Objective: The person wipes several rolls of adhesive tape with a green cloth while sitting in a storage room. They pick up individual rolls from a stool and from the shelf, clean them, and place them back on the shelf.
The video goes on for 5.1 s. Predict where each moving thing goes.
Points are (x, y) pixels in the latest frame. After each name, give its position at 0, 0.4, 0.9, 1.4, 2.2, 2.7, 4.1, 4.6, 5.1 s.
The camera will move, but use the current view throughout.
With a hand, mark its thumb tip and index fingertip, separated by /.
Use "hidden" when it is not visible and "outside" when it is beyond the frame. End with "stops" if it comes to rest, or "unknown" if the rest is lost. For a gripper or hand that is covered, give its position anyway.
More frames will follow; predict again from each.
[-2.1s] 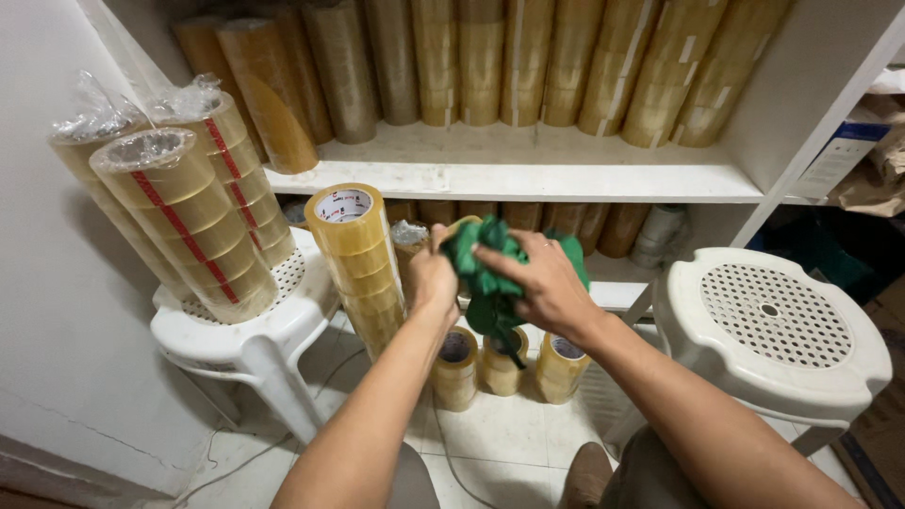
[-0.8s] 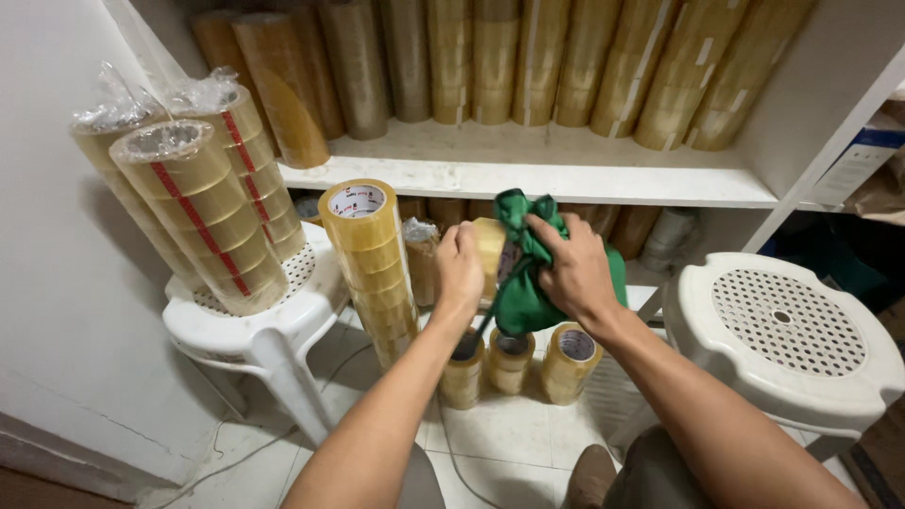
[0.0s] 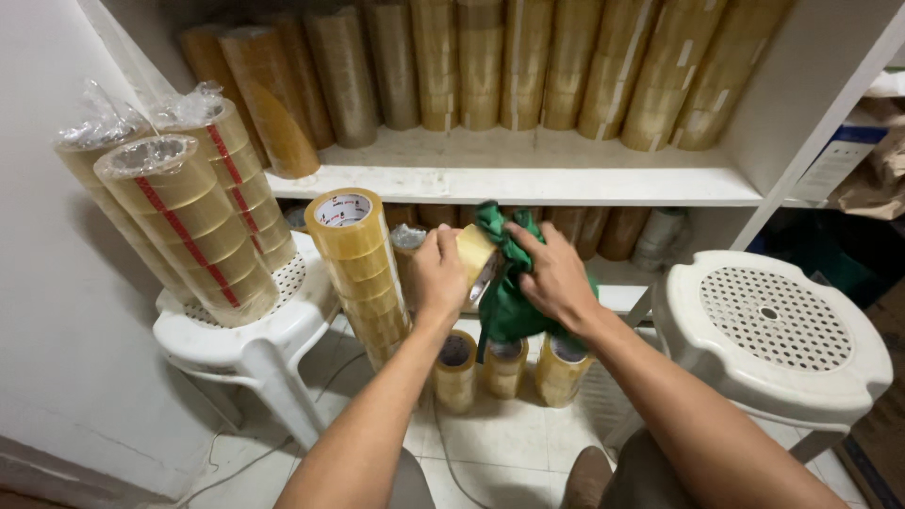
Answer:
green cloth: (512, 280) (517, 342) (505, 348) (505, 295) (528, 315) (501, 286) (531, 290) (539, 275) (538, 280)
roll of clear yellowish tape: (474, 257) (458, 239) (439, 230) (464, 243) (498, 237) (450, 235) (523, 233) (536, 228) (539, 226)
left hand: (446, 233)/(463, 243) (408, 224)/(427, 225) (419, 224)/(409, 220) (437, 227)/(445, 223) (540, 277)/(488, 219) (478, 244)/(443, 220) (519, 242)/(472, 214) (518, 231)/(475, 214) (510, 235)/(480, 218)
right hand: (530, 282)/(508, 235) (503, 301)/(495, 283) (486, 315)/(476, 294) (527, 284)/(508, 239) (537, 289)/(511, 266) (499, 306)/(502, 237) (547, 265)/(551, 232) (560, 264)/(598, 185) (554, 262)/(591, 194)

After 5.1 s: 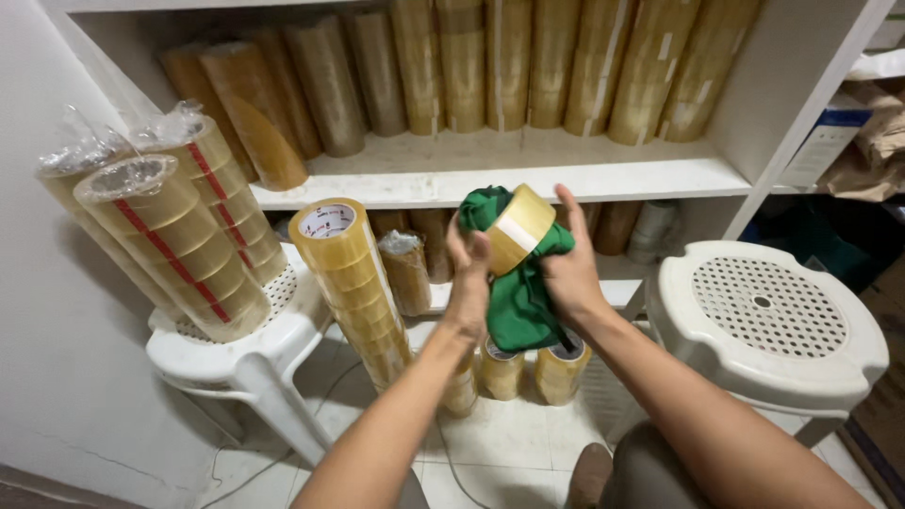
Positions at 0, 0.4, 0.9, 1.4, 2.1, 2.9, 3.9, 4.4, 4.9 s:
roll of clear yellowish tape: (518, 229) (524, 223) (523, 229) (529, 219) (506, 243) (521, 228) (511, 227) (504, 229) (493, 229)
left hand: (485, 240)/(460, 224) (473, 247)/(467, 219) (488, 255)/(472, 215) (472, 248)/(467, 238) (487, 246)/(452, 225) (511, 248)/(474, 230) (509, 247)/(475, 234) (494, 243)/(466, 233) (473, 242)/(466, 228)
right hand: (535, 264)/(569, 195) (539, 259)/(564, 188) (537, 264)/(567, 196) (538, 265)/(555, 207) (520, 277)/(540, 213) (526, 263)/(555, 207) (525, 272)/(549, 212) (524, 274)/(548, 212) (509, 266)/(532, 217)

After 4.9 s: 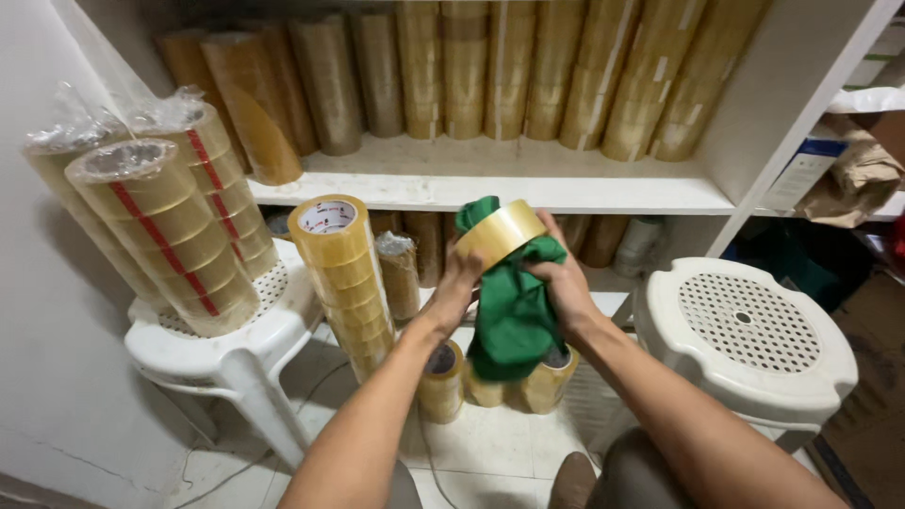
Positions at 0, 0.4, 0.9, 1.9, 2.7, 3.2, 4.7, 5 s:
green cloth: (513, 300) (510, 303) (511, 305) (505, 313) (534, 291) (537, 296) (679, 310) (660, 320)
roll of clear yellowish tape: (499, 235) (500, 240) (501, 237) (487, 242) (488, 244) (496, 243) (534, 180) (531, 184)
left hand: (483, 245)/(472, 233) (468, 236)/(454, 227) (488, 225)/(468, 229) (499, 247)/(449, 238) (519, 294)/(450, 220) (523, 281)/(465, 219) (551, 210)/(514, 183) (561, 346)/(556, 337)
right hand: (513, 272)/(537, 225) (514, 286)/(544, 223) (531, 287)/(548, 222) (503, 288)/(529, 214) (544, 266)/(553, 220) (547, 260)/(546, 217) (693, 292)/(699, 279) (666, 312)/(678, 284)

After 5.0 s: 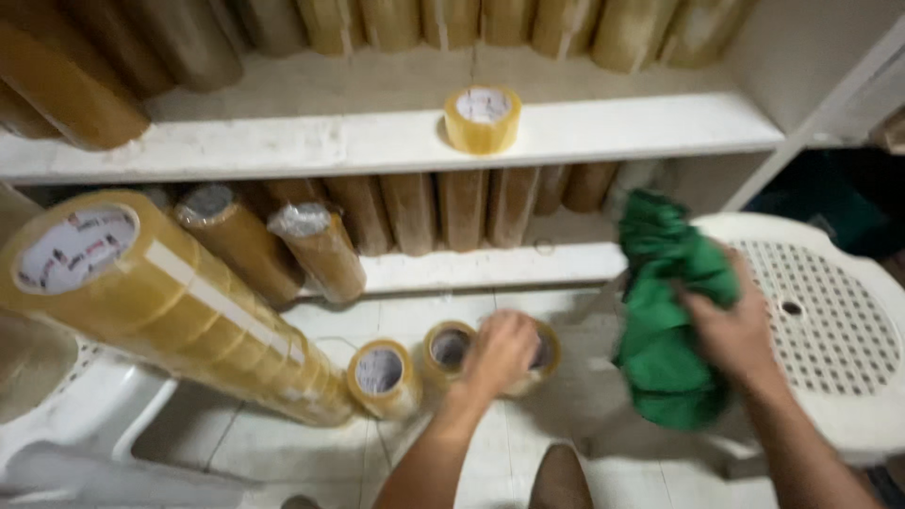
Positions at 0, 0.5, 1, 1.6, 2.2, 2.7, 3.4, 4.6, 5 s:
green cloth: (669, 311) (563, 383) (537, 274) (392, 290) (399, 275) (442, 313) (415, 248) (411, 291) (393, 267)
roll of clear yellowish tape: (532, 351) (520, 346) (473, 337) (373, 319) (367, 301) (388, 290) (380, 282) (368, 287) (362, 297)
left hand: (533, 341)/(527, 328) (527, 384)/(532, 375) (495, 313)/(493, 295) (386, 367)/(371, 341) (378, 355)/(362, 310) (385, 340)/(364, 302) (385, 350)/(368, 299) (377, 344)/(356, 303) (381, 344)/(353, 305)
right hand: (678, 302)/(696, 257) (563, 389)/(569, 335) (537, 316)/(535, 216) (448, 356)/(392, 268) (454, 344)/(393, 259) (450, 335)/(413, 242) (453, 327)/(403, 254) (420, 341)/(377, 246) (437, 343)/(385, 268)

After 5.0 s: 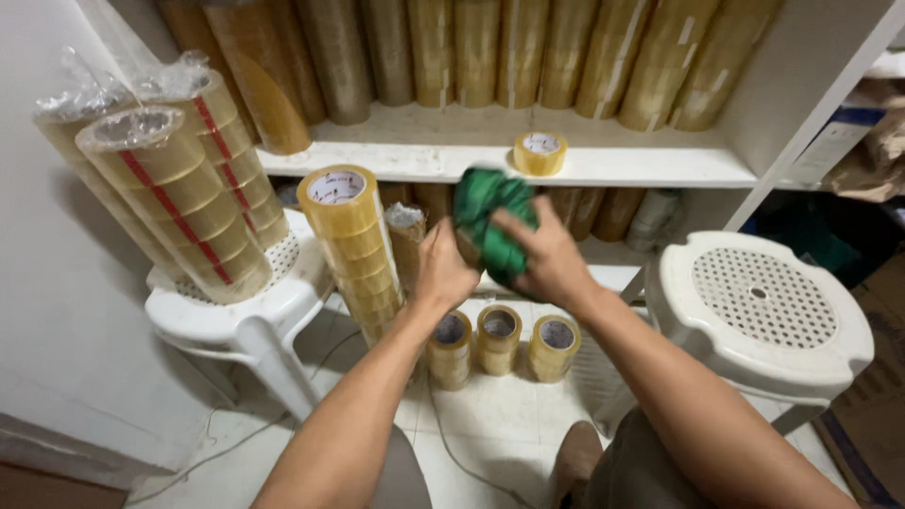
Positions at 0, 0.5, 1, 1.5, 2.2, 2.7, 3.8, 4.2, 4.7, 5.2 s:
green cloth: (495, 222) (536, 287) (507, 225) (512, 240) (484, 238) (540, 296) (491, 236) (528, 264) (524, 244) (488, 241)
roll of clear yellowish tape: (468, 246) (505, 225) (483, 245) (479, 245) (490, 243) (497, 241) (494, 246) (492, 247) (482, 247) hidden
left hand: (481, 270)/(467, 244) (505, 275)/(483, 243) (491, 281)/(477, 250) (485, 282)/(469, 249) (486, 271)/(481, 249) (500, 290)/(487, 256) (483, 281)/(477, 253) (502, 287)/(482, 256) (492, 286)/(476, 256) (481, 293)/(484, 261)
right hand: (512, 276)/(494, 218) (525, 244)/(529, 204) (516, 266)/(503, 201) (514, 270)/(494, 207) (495, 287)/(477, 229) (515, 272)/(521, 218) (509, 287)/(469, 227) (523, 280)/(508, 212) (521, 280)/(493, 223) (491, 291)/(466, 238)

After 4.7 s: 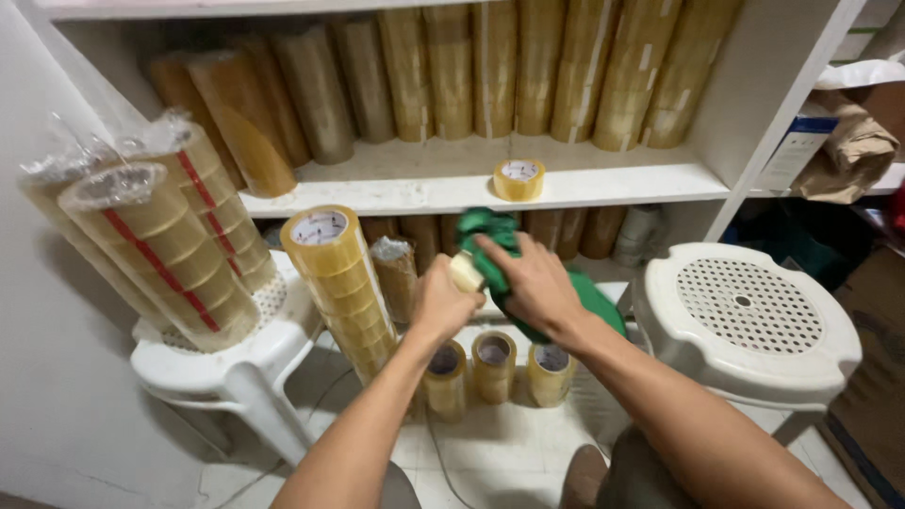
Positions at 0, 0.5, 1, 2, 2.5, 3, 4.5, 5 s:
green cloth: (509, 266) (473, 265) (485, 262) (495, 252) (490, 240) (521, 276) (480, 256) (484, 266)
left hand: (480, 309)/(463, 280) (470, 317)/(471, 284) (498, 318)/(483, 289) (474, 310)/(469, 286) (483, 302)/(471, 275) (484, 302)/(468, 270) (481, 306)/(470, 281) (483, 316)/(475, 298)
right hand: (509, 301)/(477, 247) (480, 315)/(450, 264) (511, 301)/(469, 256) (492, 294)/(493, 226) (512, 293)/(488, 231) (515, 286)/(498, 224) (511, 309)/(472, 253) (493, 309)/(468, 260)

